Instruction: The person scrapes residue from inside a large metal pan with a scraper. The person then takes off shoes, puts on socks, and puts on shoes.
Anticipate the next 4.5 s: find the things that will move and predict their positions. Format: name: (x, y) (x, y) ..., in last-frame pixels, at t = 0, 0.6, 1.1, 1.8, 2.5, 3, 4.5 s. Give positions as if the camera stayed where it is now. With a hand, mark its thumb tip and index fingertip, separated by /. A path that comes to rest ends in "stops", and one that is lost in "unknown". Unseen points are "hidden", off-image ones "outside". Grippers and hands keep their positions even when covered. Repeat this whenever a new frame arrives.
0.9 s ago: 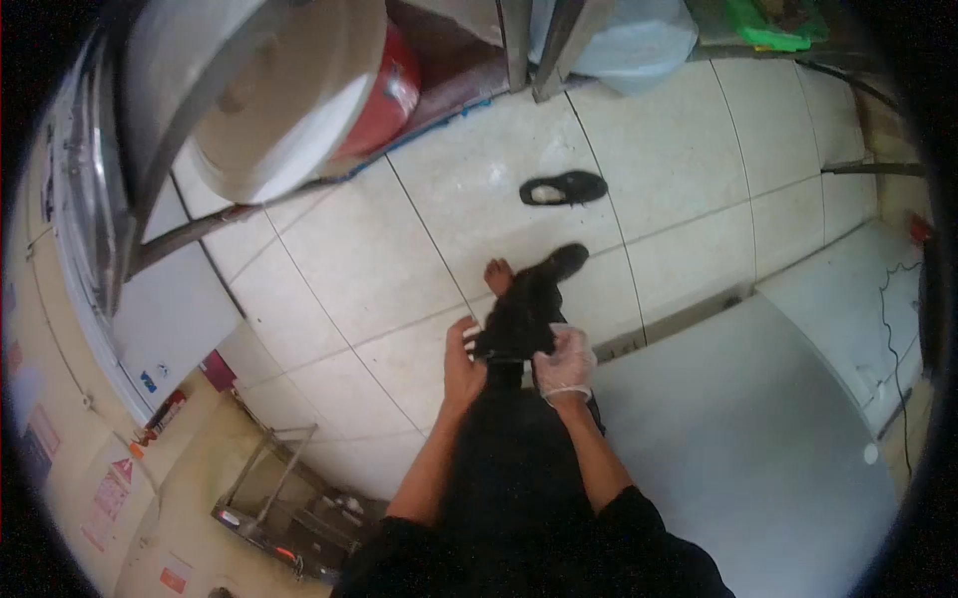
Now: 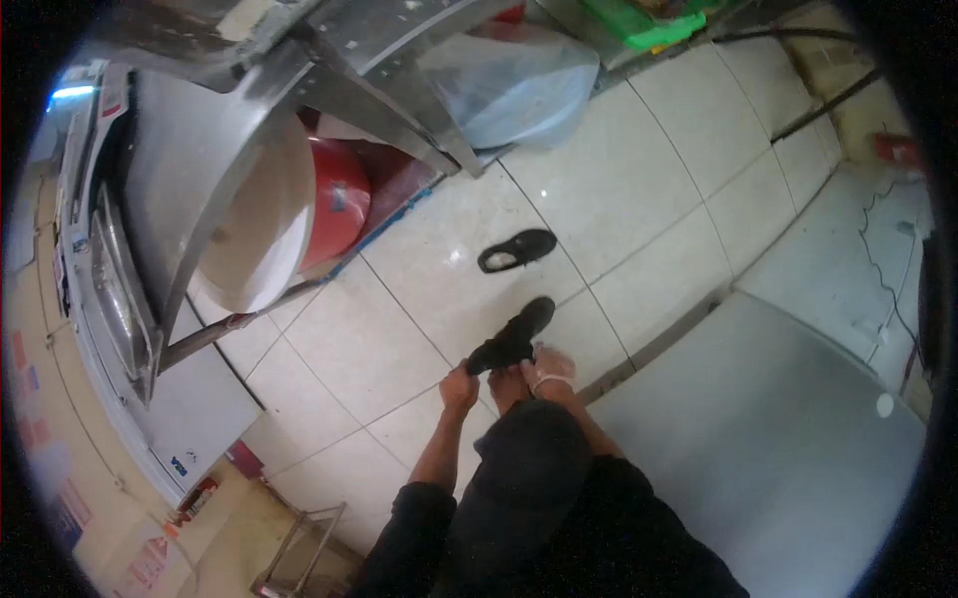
black sock: (500, 348) (508, 348) (521, 348) (535, 325) (541, 313) (519, 318) hidden
left hand: (474, 374)/(468, 366) (476, 370)/(473, 359) (493, 375)/(482, 367) (477, 433)/(468, 427) (461, 444)/(456, 441) (466, 415)/(464, 413) (483, 380)/(487, 375)
right hand: (524, 365)/(538, 357) (533, 363)/(546, 349) (541, 374)/(549, 367) (548, 369)/(550, 353) (547, 359)/(549, 346) (537, 371)/(535, 357) (636, 462)/(635, 465)

